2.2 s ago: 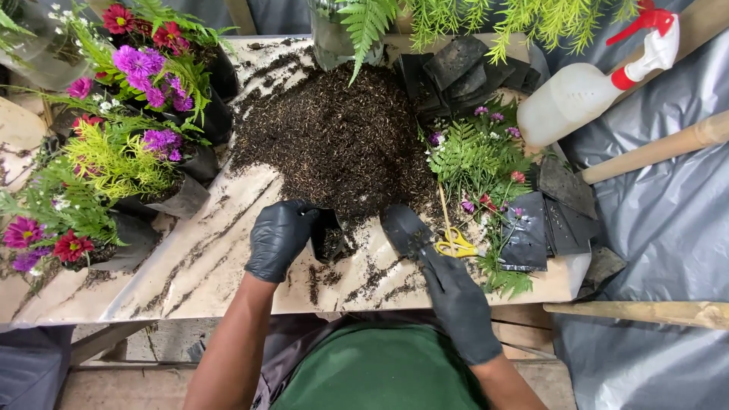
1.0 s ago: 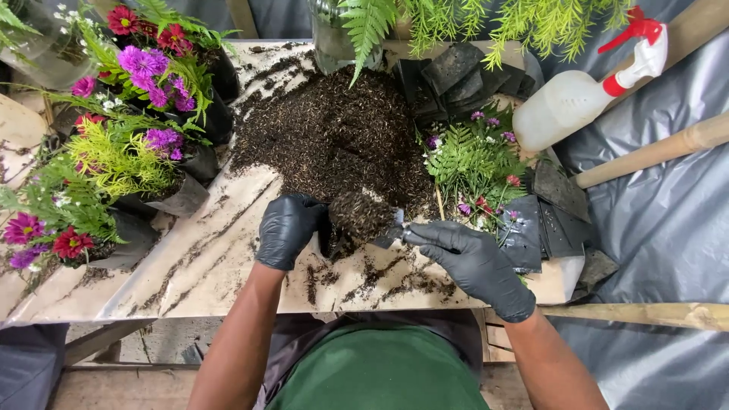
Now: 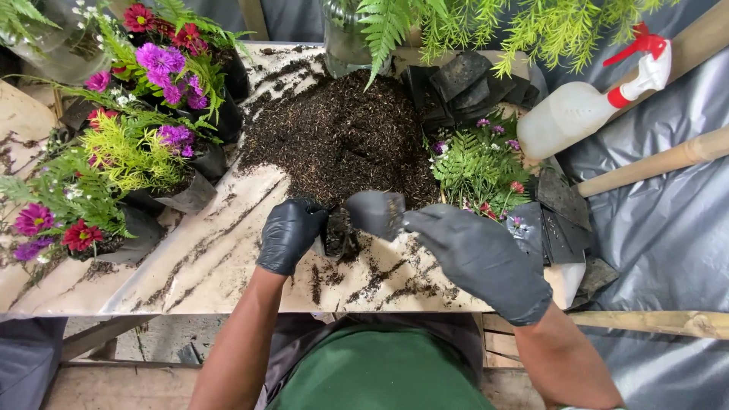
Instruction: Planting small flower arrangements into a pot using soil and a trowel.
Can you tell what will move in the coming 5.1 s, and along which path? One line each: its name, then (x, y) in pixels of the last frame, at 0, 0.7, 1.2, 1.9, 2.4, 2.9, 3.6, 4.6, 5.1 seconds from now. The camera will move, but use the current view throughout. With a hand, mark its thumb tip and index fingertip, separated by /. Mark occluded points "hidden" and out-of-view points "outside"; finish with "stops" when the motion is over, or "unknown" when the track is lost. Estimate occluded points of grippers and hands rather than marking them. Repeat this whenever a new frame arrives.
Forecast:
black garden trowel: (390, 218) (377, 198) (383, 204) (383, 204) (383, 204) (383, 204) (386, 204) (403, 215) (386, 194)
small black plastic planting bag: (336, 236) (324, 239) (335, 232) (347, 241) (343, 243) (349, 239) (346, 243) (353, 241) (354, 240)
left hand: (327, 219)/(326, 218) (322, 234)/(316, 209) (318, 216)/(316, 191) (338, 230)/(337, 206) (341, 241)/(331, 211) (341, 228)/(343, 221) (332, 236)/(330, 229) (341, 227)/(341, 224) (345, 226)/(341, 224)
right hand: (422, 236)/(407, 218) (372, 233)/(365, 213) (359, 241)/(360, 240) (357, 264)/(357, 252) (352, 262)/(346, 254) (356, 256)/(358, 253) (391, 238)/(404, 210) (409, 242)/(413, 220) (398, 218)/(398, 197)

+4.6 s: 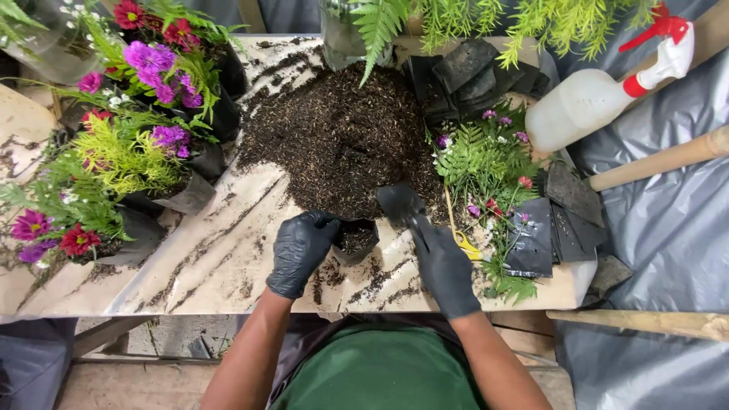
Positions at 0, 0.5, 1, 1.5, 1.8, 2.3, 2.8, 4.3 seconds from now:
black garden trowel: (406, 212) (388, 191) (414, 227) (401, 247) (392, 236) (412, 230) (419, 213) (388, 210)
left hand: (342, 225)/(342, 222) (346, 225)/(342, 222) (343, 223)/(341, 221) (357, 228)/(355, 224) (347, 226)/(347, 223) (342, 225)/(340, 223) (340, 232)/(336, 228) (342, 219)/(338, 211)
right hand: (412, 240)/(417, 217) (401, 215)/(401, 194) (444, 248)/(439, 223) (437, 266)/(423, 245) (422, 242)/(411, 233) (443, 249)/(429, 234) (438, 248)/(437, 226) (373, 260)/(368, 242)

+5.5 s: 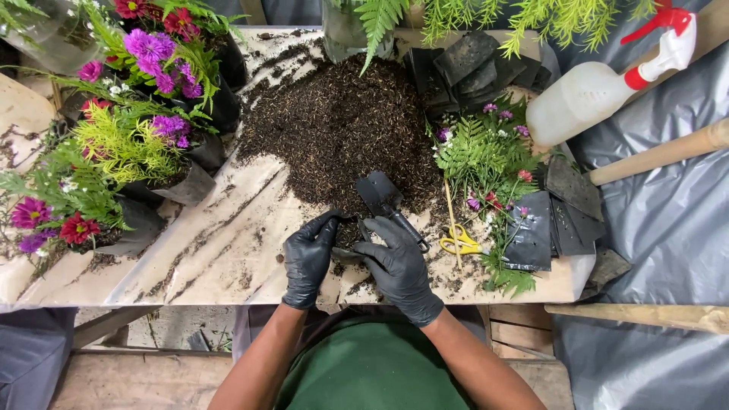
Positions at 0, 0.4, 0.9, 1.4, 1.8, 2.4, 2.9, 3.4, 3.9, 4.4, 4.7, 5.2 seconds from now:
black garden trowel: (387, 205) (386, 202) (418, 239) (381, 188) (425, 210) (398, 198) (348, 210) (394, 219) (364, 200) (375, 197) (338, 207) (382, 192)
small black plastic planting bag: (347, 239) (350, 240) (311, 232) (309, 223) (305, 223) (304, 223) (309, 225) stops
left hand: (342, 219)/(343, 212) (353, 223)/(351, 214) (290, 210)/(295, 203) (297, 200)/(298, 200) (263, 182)/(280, 179) (263, 193)/(294, 186) (268, 192)/(297, 185) (273, 188)/(302, 181) (321, 211)/(308, 184) (289, 180)/(303, 173) (290, 182)/(305, 174) (310, 220)/(303, 187)
right hand: (362, 254)/(354, 245) (395, 230)/(401, 206) (432, 272)/(437, 246) (394, 221)/(392, 202) (440, 231)/(433, 215) (423, 232)/(419, 210) (401, 234)/(382, 217) (432, 250)/(419, 232) (382, 229)/(378, 208) (413, 229)/(410, 208) (389, 234)/(384, 214) (410, 224)/(403, 209)

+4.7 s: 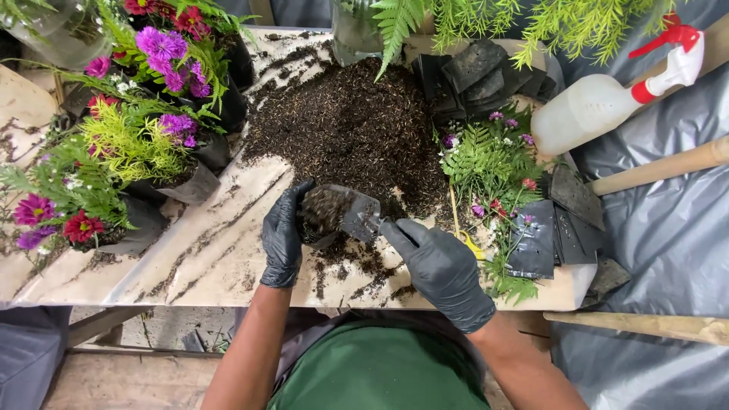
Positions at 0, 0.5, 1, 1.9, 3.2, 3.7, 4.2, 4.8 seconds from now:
black garden trowel: (358, 216) (392, 200) stops
small black plastic planting bag: (319, 228) (319, 231) (318, 228) (333, 223) (337, 227) (342, 226) stops
left hand: (300, 188)/(315, 180) (318, 225)/(312, 192) (289, 215)/(302, 203) (297, 198)/(315, 188) (329, 220)/(319, 223) (327, 222)/(321, 231) (332, 225)/(336, 195) (336, 214)/(330, 196)
right hand: (398, 242)/(394, 221) (415, 231)/(409, 216) (328, 251)/(324, 207) (344, 241)/(349, 198) (353, 223)/(362, 211) (360, 219)/(363, 220) (368, 216)/(362, 189) (343, 216)/(343, 197)

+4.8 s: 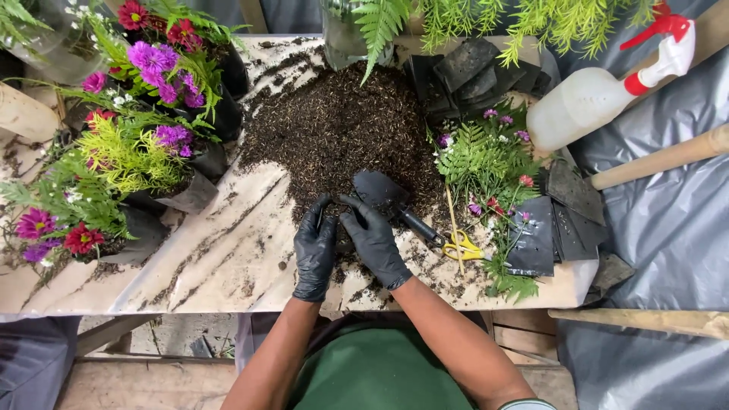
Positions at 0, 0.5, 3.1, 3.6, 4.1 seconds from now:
right hand: (339, 216)/(337, 197) (349, 205)/(338, 187) (495, 158)/(494, 154) (462, 138)/(467, 139) (468, 133)/(477, 133)

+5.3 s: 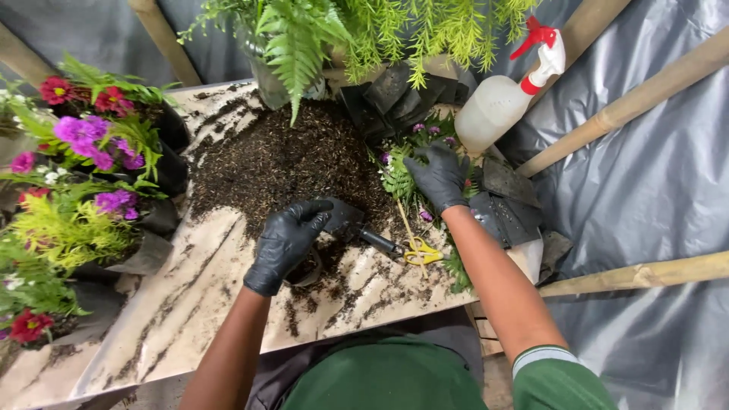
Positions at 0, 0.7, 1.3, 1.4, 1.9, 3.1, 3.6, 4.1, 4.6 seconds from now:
small green fern sprig: hidden hidden (376, 180) (367, 187) (322, 202) (306, 232) (292, 235) (293, 241) (289, 245)
left hand: (330, 212)/(333, 203) (356, 224)/(352, 222) (379, 201)/(372, 200) (387, 197)/(376, 194) (337, 208)/(327, 194) (285, 251)/(287, 239) (289, 245)/(286, 237) stops
right hand: (405, 155)/(415, 149) (384, 202)/(393, 211) (380, 219)/(376, 221) (373, 226)/(370, 227) (334, 221)/(332, 200) (298, 232)/(296, 219) (281, 235)/(281, 229) (291, 243)/(285, 235) (292, 246)/(286, 236)

